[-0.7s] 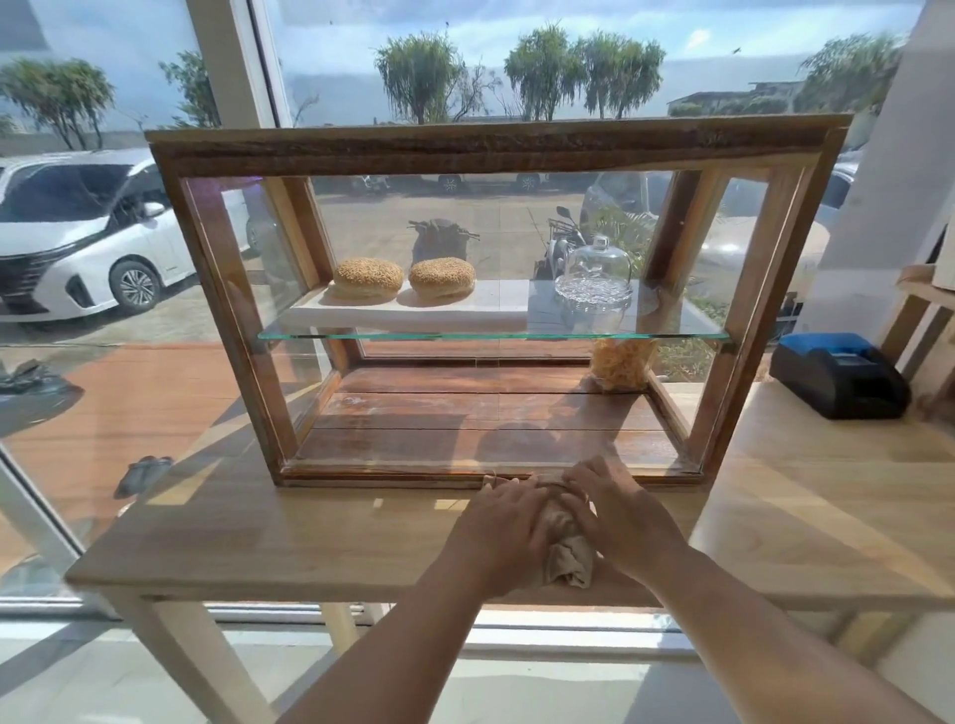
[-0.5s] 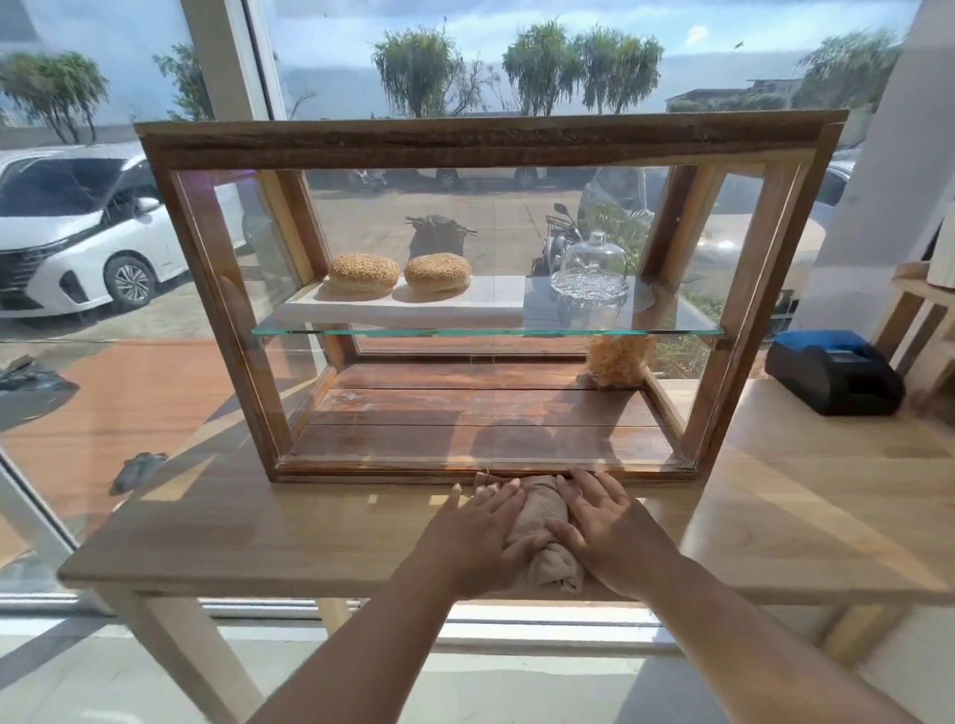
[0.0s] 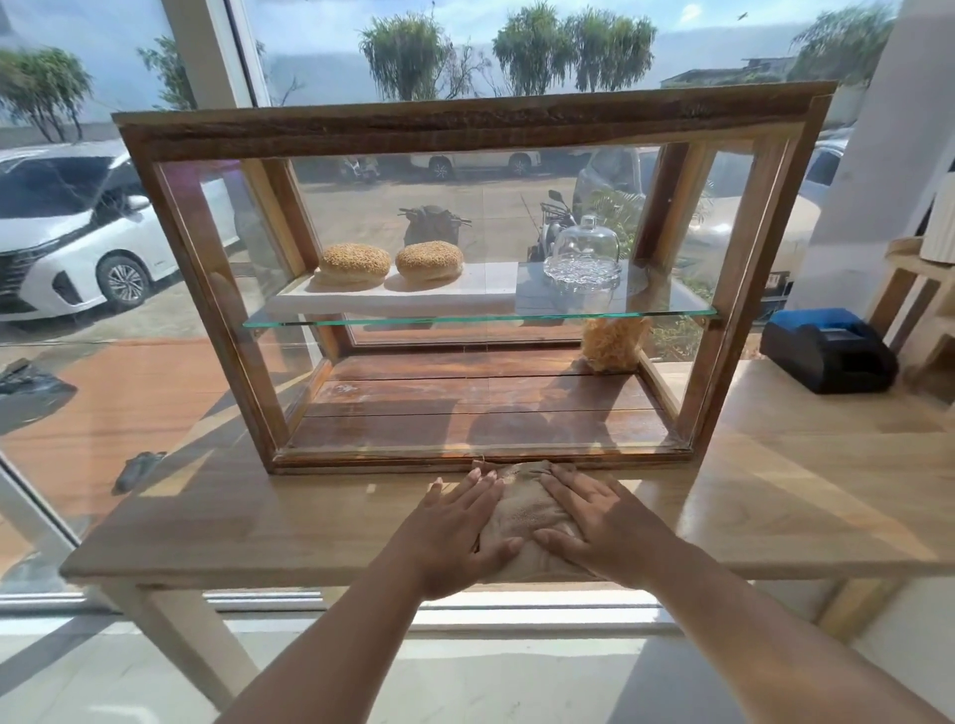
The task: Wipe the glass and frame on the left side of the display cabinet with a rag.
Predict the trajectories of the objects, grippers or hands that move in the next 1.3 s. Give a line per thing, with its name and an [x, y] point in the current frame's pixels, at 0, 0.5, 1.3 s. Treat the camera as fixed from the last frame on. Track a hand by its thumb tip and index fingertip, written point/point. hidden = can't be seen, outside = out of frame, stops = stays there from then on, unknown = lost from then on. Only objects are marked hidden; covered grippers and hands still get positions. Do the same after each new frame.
beige cloth rag: [525, 518] [543, 516] [783, 500]
left hand: [518, 540]/[502, 478] [532, 568]/[532, 490] [786, 522]/[760, 468]
right hand: [540, 531]/[542, 469] [569, 566]/[562, 494] [826, 520]/[811, 485]

